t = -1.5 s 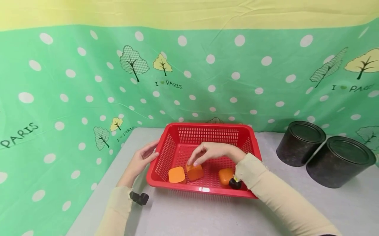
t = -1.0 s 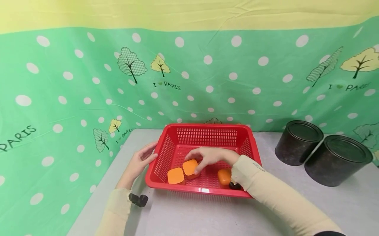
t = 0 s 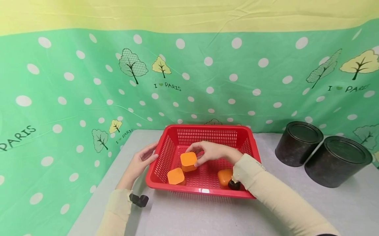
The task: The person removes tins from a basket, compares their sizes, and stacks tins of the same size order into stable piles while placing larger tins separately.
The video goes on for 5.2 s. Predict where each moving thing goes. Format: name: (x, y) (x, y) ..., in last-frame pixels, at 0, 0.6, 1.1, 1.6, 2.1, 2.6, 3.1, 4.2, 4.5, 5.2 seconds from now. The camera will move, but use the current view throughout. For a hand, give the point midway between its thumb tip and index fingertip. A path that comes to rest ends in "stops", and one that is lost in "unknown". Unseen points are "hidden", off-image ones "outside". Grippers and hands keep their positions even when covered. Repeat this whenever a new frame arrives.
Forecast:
small orange square tin: (189, 161) (203, 144) (236, 137) (266, 148) (280, 159) (284, 167) (285, 171) stops
right hand: (188, 161) (202, 143) (238, 136) (270, 148) (285, 159) (287, 168) (288, 171) (285, 150) (274, 140) (230, 126)

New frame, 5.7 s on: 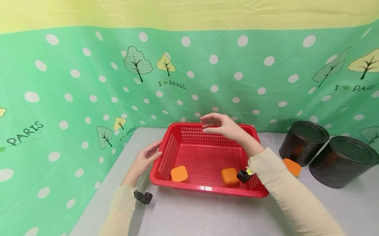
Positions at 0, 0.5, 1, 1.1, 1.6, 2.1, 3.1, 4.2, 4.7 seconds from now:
small orange square tin: (179, 174) (179, 174) (179, 174) (179, 174) (180, 175) (184, 176) (186, 172) (238, 137) (279, 149)
right hand: (200, 126) (183, 146) (180, 165) (179, 169) (181, 173) (185, 175) (186, 172) (240, 137) (283, 151)

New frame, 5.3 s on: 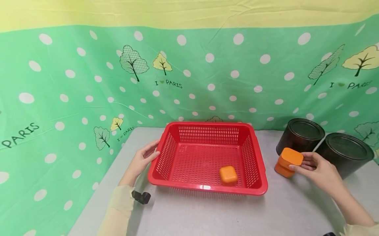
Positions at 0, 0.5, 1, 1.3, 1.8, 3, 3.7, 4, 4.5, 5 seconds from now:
small glossy orange rounded tin: (229, 174) (229, 174) (229, 174) (229, 174) (229, 174) (229, 174) (219, 178) (218, 177) (210, 159) (249, 132)
right hand: (296, 162) (297, 164) (301, 159) (302, 153) (282, 143) (205, 154) (218, 177) (217, 176) (212, 156) (254, 132)

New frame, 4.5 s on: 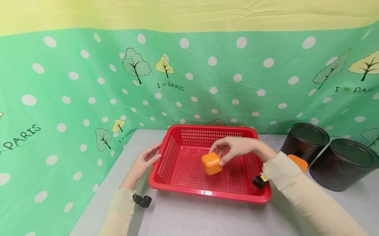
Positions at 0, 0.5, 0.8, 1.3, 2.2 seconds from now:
small glossy orange rounded tin: (212, 163) (252, 136) (279, 144) (296, 157) (299, 160)
right hand: (214, 161) (256, 136) (286, 144) (304, 158) (307, 162)

